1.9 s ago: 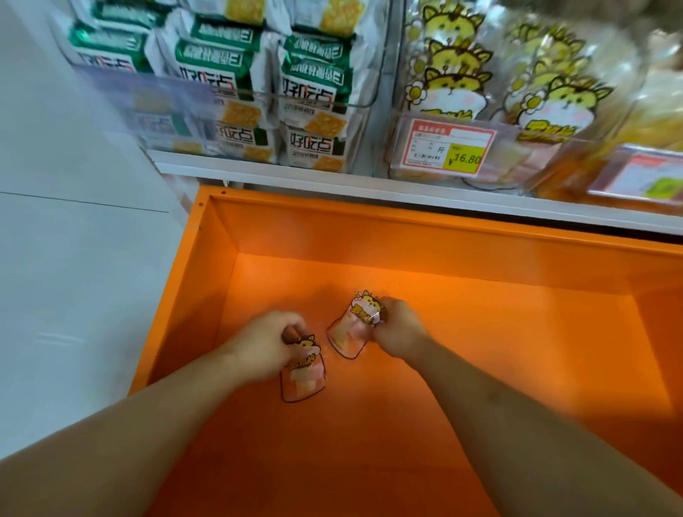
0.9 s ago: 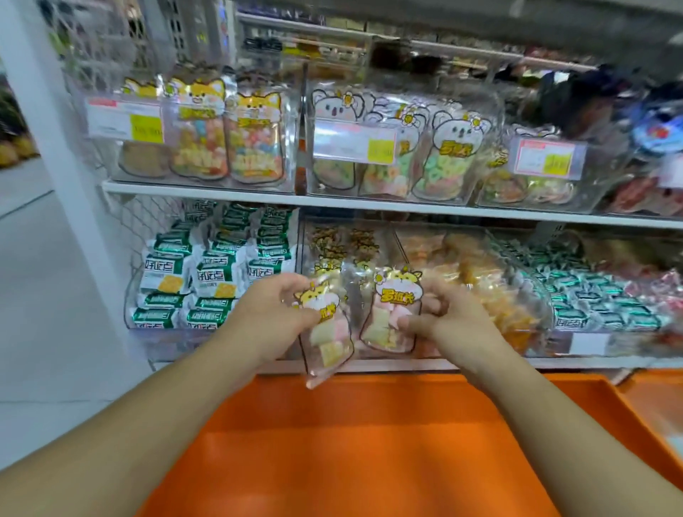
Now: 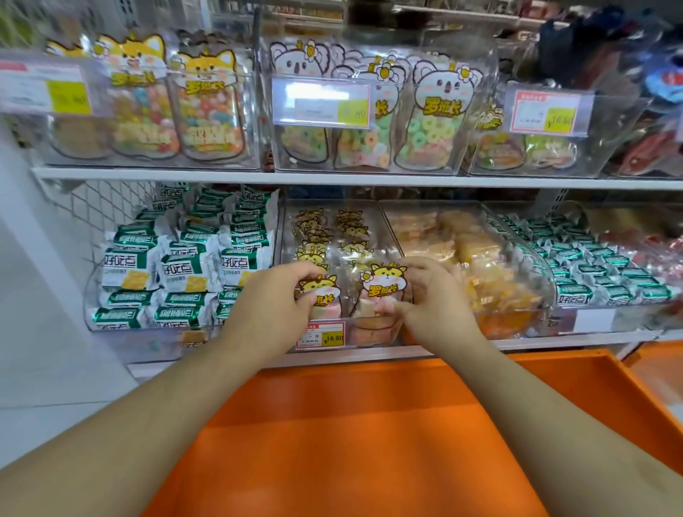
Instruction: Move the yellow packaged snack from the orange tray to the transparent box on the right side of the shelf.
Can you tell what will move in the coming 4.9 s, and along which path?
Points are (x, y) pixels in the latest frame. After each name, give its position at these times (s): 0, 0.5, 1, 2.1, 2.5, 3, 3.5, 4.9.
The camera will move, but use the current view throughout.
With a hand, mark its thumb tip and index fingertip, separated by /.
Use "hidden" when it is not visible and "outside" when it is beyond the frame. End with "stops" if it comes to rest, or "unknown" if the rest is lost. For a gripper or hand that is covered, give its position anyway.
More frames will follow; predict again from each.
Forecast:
yellow cartoon marshmallow packet: (379, 302) (378, 304) (370, 311) (366, 315) stops
left hand: (314, 287)/(321, 265) (326, 287)/(324, 281) (322, 298)/(319, 293) (317, 297)/(324, 287) (317, 305)/(325, 297) (336, 303)/(337, 257) (337, 297)/(331, 256) (343, 234)/(326, 214)
right hand: (376, 302)/(396, 295) (384, 293)/(378, 267) (379, 303)/(373, 292) (366, 303)/(372, 298) (366, 303)/(370, 300) (367, 300)/(373, 256) (362, 298)/(361, 263) (370, 293)/(361, 259)

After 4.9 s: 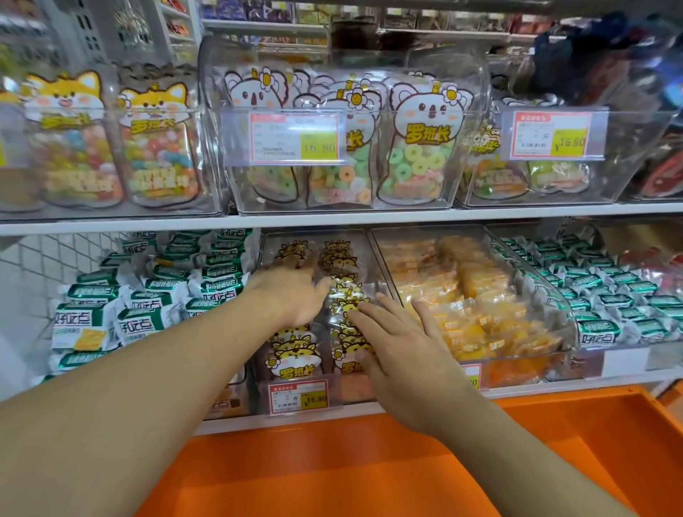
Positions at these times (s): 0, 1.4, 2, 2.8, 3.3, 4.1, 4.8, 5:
left hand: (329, 272)/(311, 248) (342, 276)/(339, 284) (336, 260)/(342, 254) (342, 266)/(349, 264) (340, 255)/(350, 256) (335, 257)/(349, 260) (328, 256)/(339, 258) (333, 256)/(334, 268)
right hand: (359, 345)/(348, 304) (361, 342)/(366, 299) stops

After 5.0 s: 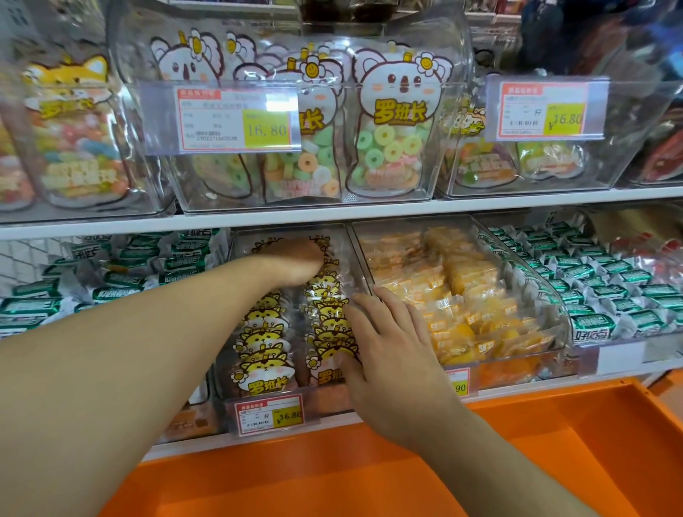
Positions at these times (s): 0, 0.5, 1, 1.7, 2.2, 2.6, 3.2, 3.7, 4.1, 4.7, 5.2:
left hand: (309, 254)/(312, 266) (295, 329)/(286, 284) (278, 364)/(272, 305) (263, 381)/(265, 331) stops
right hand: (337, 350)/(343, 306) (332, 340)/(328, 290) (312, 314)/(314, 284) (271, 250)/(271, 253) (274, 235)/(272, 241) (319, 240)/(301, 240) (333, 238)/(323, 243) (332, 252)/(317, 234) (330, 246)/(320, 244) (322, 239)/(317, 238) (321, 245)/(320, 231)

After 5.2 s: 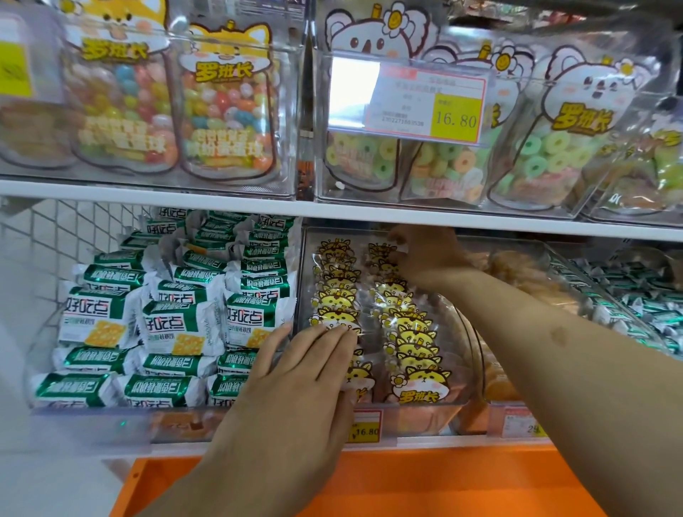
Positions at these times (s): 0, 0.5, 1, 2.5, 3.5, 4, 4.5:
left hand: (351, 387)/(349, 337) (351, 389)/(350, 337) (352, 390)/(350, 339) (355, 390)/(378, 327) (388, 364)/(368, 290) (383, 371)/(367, 306) (393, 349)/(361, 308)
right hand: (393, 253)/(390, 239) (401, 248)/(393, 265) (400, 239)/(388, 242) (399, 377)/(401, 320) (399, 381)/(408, 312) (396, 378)/(407, 307) (398, 375)/(410, 306)

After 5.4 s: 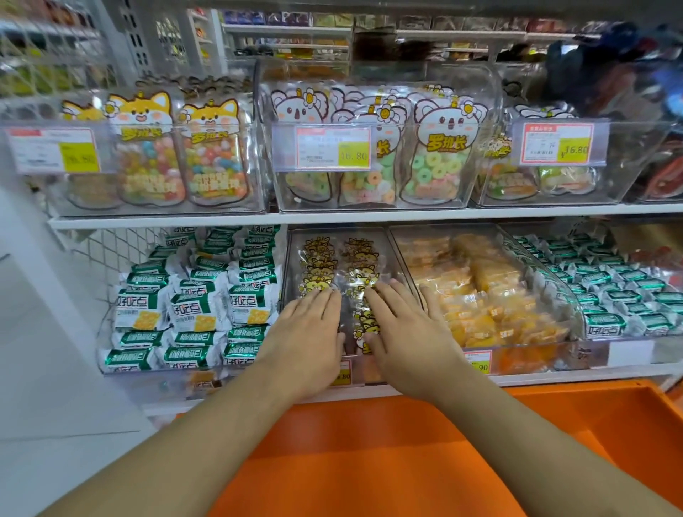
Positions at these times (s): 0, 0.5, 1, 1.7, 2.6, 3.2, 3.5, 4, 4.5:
left hand: (346, 325)/(338, 279) (249, 353)/(239, 301) (222, 344)/(208, 296) (217, 348)/(210, 298) (171, 339)/(144, 289) (174, 340)/(146, 303) (177, 348)/(158, 308) (208, 347)/(211, 306) (212, 350)/(213, 309)
right hand: (368, 326)/(370, 285) (317, 345)/(301, 290) (234, 352)/(231, 303) (244, 350)/(242, 304) (180, 359)/(175, 310) (189, 360)/(185, 313) (189, 361)/(187, 317) (229, 352)/(247, 306) (238, 346)/(242, 304)

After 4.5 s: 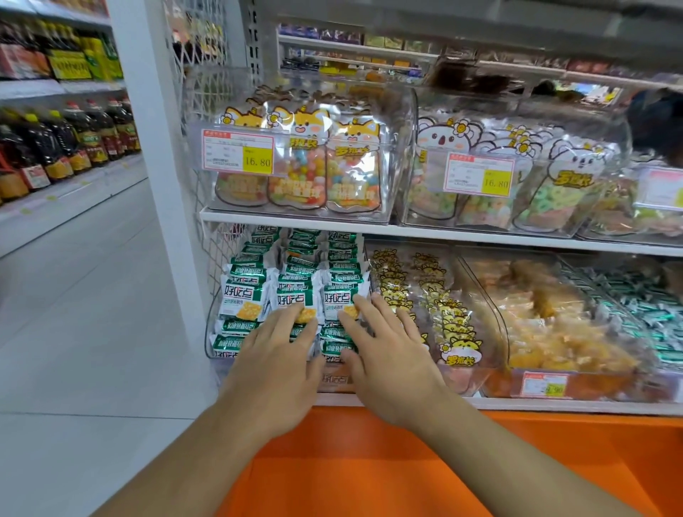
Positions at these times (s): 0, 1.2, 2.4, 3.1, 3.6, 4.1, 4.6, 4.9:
left hand: (325, 346)/(318, 307) (368, 392)/(357, 330) (435, 387)/(438, 332) (449, 339)/(428, 296) (447, 303)/(433, 276) (447, 275)/(434, 250) (449, 275)/(436, 250) (467, 291)/(456, 259)
right hand: (345, 344)/(343, 306) (440, 390)/(435, 320) (481, 404)/(470, 330) (476, 349)/(463, 311) (486, 334)/(483, 296) (501, 329)/(503, 291) (498, 332)/(500, 291) (500, 340)/(502, 294)

